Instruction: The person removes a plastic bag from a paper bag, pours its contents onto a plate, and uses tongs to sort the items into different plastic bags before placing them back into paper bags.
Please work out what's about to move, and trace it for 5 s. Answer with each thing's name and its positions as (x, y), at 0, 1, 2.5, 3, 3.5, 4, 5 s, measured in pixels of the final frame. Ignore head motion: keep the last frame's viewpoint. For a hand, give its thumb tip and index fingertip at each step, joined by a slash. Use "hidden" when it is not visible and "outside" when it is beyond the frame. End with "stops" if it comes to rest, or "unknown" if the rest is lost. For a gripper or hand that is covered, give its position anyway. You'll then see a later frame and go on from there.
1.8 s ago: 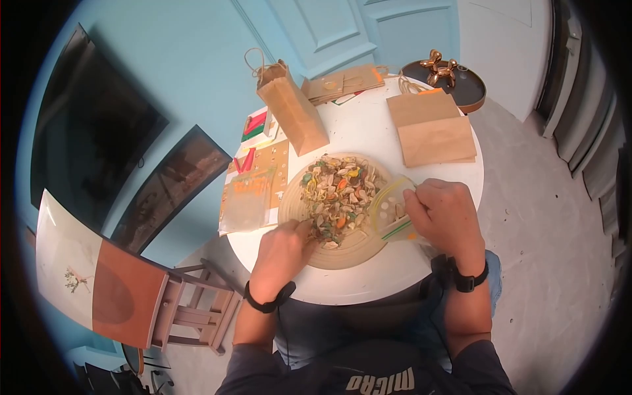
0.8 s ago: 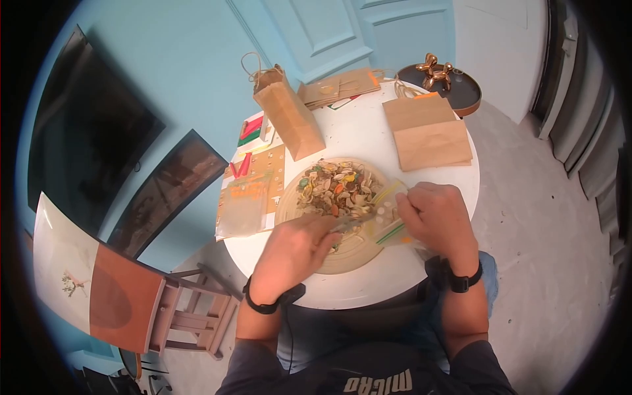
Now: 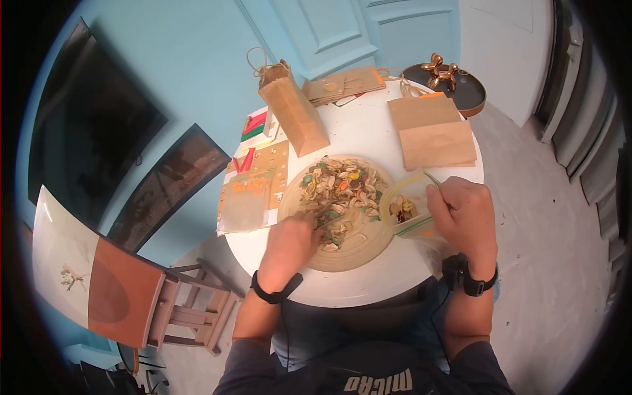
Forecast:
metal tongs: (321, 219) (316, 215) (303, 210) (305, 208) (336, 207) (306, 222) (346, 214)
clear zip bag with orange print: (417, 217) (411, 217) (402, 220) stops
left hand: (320, 233)/(313, 221) (322, 228)/(313, 222) (307, 218)/(300, 220) (301, 219)/(297, 218) (335, 220)/(328, 206) (305, 228)/(301, 225) (338, 226)/(334, 211)
right hand: (432, 188)/(446, 206) (425, 192)/(439, 208) (410, 197)/(425, 211) stops

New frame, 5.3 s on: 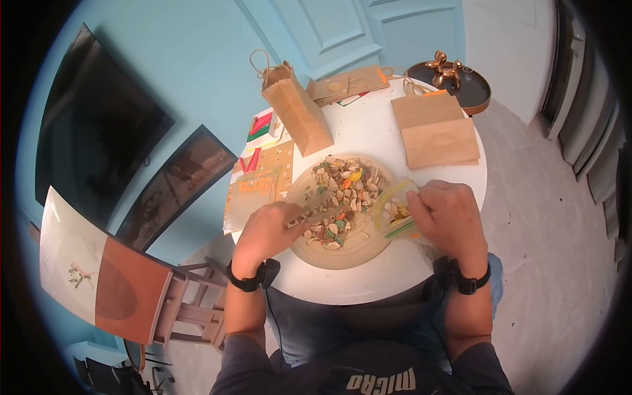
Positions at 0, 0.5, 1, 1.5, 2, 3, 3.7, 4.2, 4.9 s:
metal tongs: (311, 214) (309, 232) (316, 228) (316, 213) (322, 221) (331, 190) (315, 196) (340, 171) (315, 206)
left hand: (304, 227)/(299, 216) (306, 241)/(300, 236) (312, 235)/(309, 232) (312, 225)/(306, 223) (326, 233)/(316, 227) (332, 212)/(322, 197) (309, 198)/(301, 198) (343, 181)/(331, 181) (311, 211)/(304, 208)
right hand: (411, 195)/(428, 210) (407, 197)/(424, 211) (411, 197)/(426, 211) (412, 196)/(427, 211) (412, 197)/(428, 211) (422, 192)/(436, 207) (430, 190)/(444, 206) unknown

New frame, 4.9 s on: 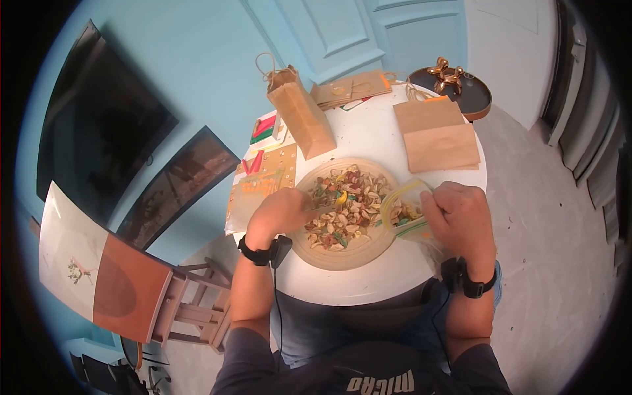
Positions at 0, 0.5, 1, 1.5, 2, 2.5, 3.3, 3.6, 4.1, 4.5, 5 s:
metal tongs: (318, 208) (319, 205) (339, 198) (343, 199) (330, 196) (327, 194) (306, 216) stops
clear zip bag with orange print: (412, 219) (409, 219) (414, 218) (417, 217) (407, 218) (414, 217) (418, 213) (405, 230) (384, 244) (381, 241) (381, 258)
left hand: (314, 213)/(306, 210) (312, 213)/(308, 212) (339, 211)/(334, 193) (338, 208)/(331, 205) (326, 207)/(322, 205) (327, 212)/(318, 200) (401, 253)/(395, 216) (389, 231)/(376, 218) (354, 229)/(333, 198) (355, 227)/(340, 204) (377, 253)/(378, 236)
right hand: (426, 195)/(440, 211) (418, 196)/(433, 211) (427, 192)/(440, 207) (430, 191)/(443, 207) (412, 191)/(426, 205) (423, 189)/(437, 205) (435, 185)/(447, 203) (443, 204)/(456, 172) (407, 211)/(411, 206) (399, 205)/(403, 201) (399, 242)/(394, 210)

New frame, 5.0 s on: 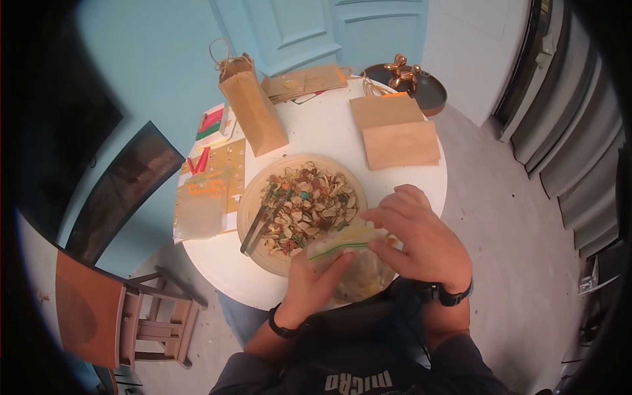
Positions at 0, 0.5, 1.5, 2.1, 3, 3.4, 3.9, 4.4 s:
clear zip bag with orange print: (355, 264) (332, 267) (317, 274) (317, 273) (439, 219) (516, 235) (516, 225) (476, 251)
brown paper bag with handles: (394, 131) (394, 131) (394, 131) (394, 131) (394, 131) (397, 132) (404, 124) (427, 174)
left hand: (348, 258)/(348, 240) (315, 251)/(317, 234) (301, 254)/(309, 240) (307, 253)/(313, 239) (346, 237)/(332, 195) (401, 143)/(396, 116) (377, 100)/(372, 96) (359, 224)/(365, 210)
right hand: (376, 246)/(369, 213) (345, 243)/(347, 231) (321, 241)/(327, 236) (318, 242)/(325, 233) (487, 209)/(479, 186) (540, 217)/(527, 199) (529, 202)/(519, 208) (522, 164)/(499, 170)

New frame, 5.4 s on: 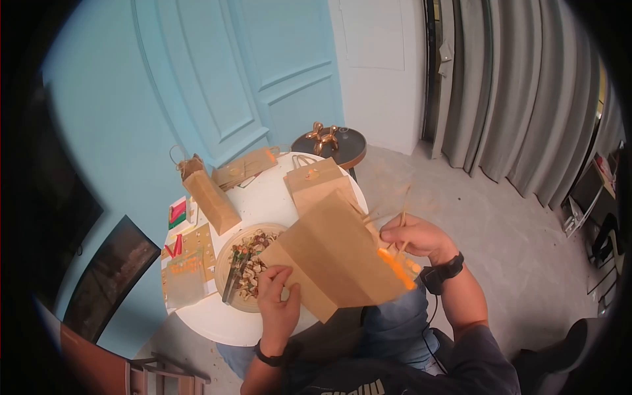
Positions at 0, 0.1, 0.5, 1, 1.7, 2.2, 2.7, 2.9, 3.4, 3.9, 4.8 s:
clear zip bag with orange print: (410, 265) (412, 268) (443, 235) (434, 245) (411, 232) (443, 217) (351, 194) (345, 227) (339, 237) hidden hidden
brown paper bag with handles: (336, 255) (337, 261) (353, 240) (388, 231) (337, 235) (336, 220) (331, 246) (332, 246) (341, 244) (339, 239) (236, 164)
left hand: (295, 287)/(291, 272) (297, 288)/(293, 273) (302, 285)/(294, 268) (408, 279)/(394, 243) (329, 270)/(335, 261) (335, 270)/(350, 251) (325, 279)/(339, 263) (328, 277)/(337, 263) (339, 277)/(340, 259) (354, 294)/(351, 269) (245, 295)/(239, 286)
right hand: (384, 231)/(385, 247) (380, 237)/(388, 250) (419, 201)/(430, 215) (411, 213)/(418, 221) (414, 209)/(427, 228) (505, 88)/(505, 153) (349, 141)/(368, 166) (326, 207)/(356, 214) (432, 206)/(426, 213) (354, 280)/(365, 255) (236, 158)/(243, 157)

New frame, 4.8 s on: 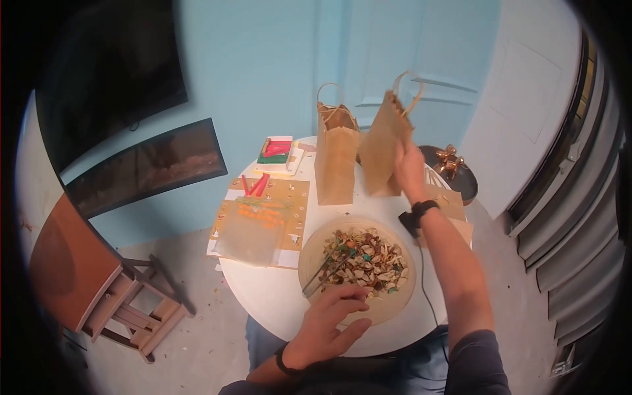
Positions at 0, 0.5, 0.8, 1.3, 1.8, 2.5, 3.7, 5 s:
metal tongs: (327, 270) (327, 270) (327, 270) (327, 270) (327, 270) (327, 270) (332, 258) (321, 256)
brown paper bag with handles: (385, 146) (361, 157) (361, 160) stops
clear zip bag with orange print: (251, 230) (251, 230) (251, 230) (252, 230) (366, 311) (415, 308) (449, 300) (439, 300)
left hand: (367, 319)/(366, 305) (346, 316)/(344, 301) (317, 291)/(312, 279) (262, 261)/(259, 259) (401, 365)/(402, 350) (395, 306)/(378, 307) (339, 265)/(323, 260) (324, 270)/(309, 263)
right hand: (398, 143)/(401, 146) (363, 150)/(368, 156) (361, 175)/(379, 164) (425, 235)/(433, 216) (393, 282)/(385, 279) (432, 298)/(429, 276) (459, 276)/(464, 285) (447, 277)/(452, 286)

